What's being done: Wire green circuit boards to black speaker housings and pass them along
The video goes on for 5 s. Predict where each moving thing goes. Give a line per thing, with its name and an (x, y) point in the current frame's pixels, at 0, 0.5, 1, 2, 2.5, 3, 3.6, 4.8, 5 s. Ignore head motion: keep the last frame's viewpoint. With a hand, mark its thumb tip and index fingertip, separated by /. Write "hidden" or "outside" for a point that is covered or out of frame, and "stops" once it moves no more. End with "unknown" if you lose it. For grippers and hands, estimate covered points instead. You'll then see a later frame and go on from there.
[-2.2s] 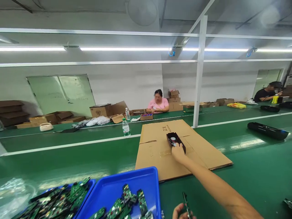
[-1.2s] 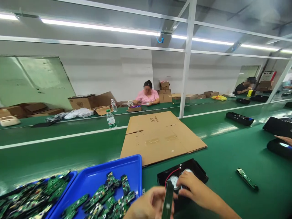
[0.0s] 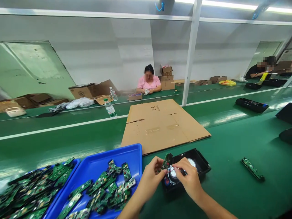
black speaker housing: (185, 171) (185, 171) (185, 171) (185, 171) (185, 171) (184, 171) (175, 170) stops
green circuit board: (166, 162) (170, 165) (171, 164) (171, 166) (172, 165) (165, 172) (160, 165) stops
left hand: (168, 171)/(164, 166) (170, 173)/(172, 165) (170, 172)/(172, 163) (168, 172)/(173, 166) (171, 175)/(174, 169) (168, 183)/(166, 160) (168, 170)/(158, 155) (163, 169)/(167, 159) (165, 169)/(168, 159)
right hand: (175, 167)/(172, 170) (176, 166)/(175, 172) (176, 167)/(175, 172) (177, 169)/(174, 172) (177, 168)/(174, 171) (193, 191)/(185, 180) (180, 158)/(177, 155) (169, 167)/(168, 172) (170, 168)/(169, 171)

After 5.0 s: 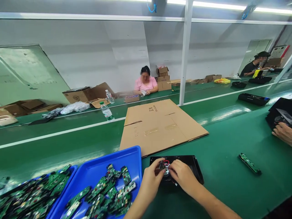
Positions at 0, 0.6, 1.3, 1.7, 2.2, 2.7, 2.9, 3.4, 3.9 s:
left hand: (165, 170)/(167, 160) (166, 172)/(169, 163) (164, 170)/(168, 165) (163, 168)/(164, 162) (164, 168)/(163, 160) (165, 171)/(165, 163) stops
right hand: (170, 168)/(169, 171) (172, 169)/(170, 175) (169, 170)/(167, 171) (172, 172)/(170, 167) (171, 176)/(173, 179) (172, 171)/(170, 175) (172, 171)/(170, 175) (171, 171)/(171, 177) (170, 172)/(171, 178)

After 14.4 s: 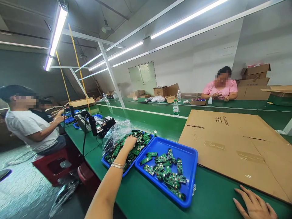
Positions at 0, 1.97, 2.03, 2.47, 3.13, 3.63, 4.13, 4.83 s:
green circuit board: hidden hidden hidden hidden hidden (178, 129) (235, 200) (229, 191)
left hand: (138, 143)/(136, 142) (138, 143)/(137, 143) (138, 143)/(137, 142) (139, 140)/(136, 139) (166, 135)/(164, 134) (177, 130)/(176, 130) (232, 195)/(225, 191) (226, 186)/(218, 178)

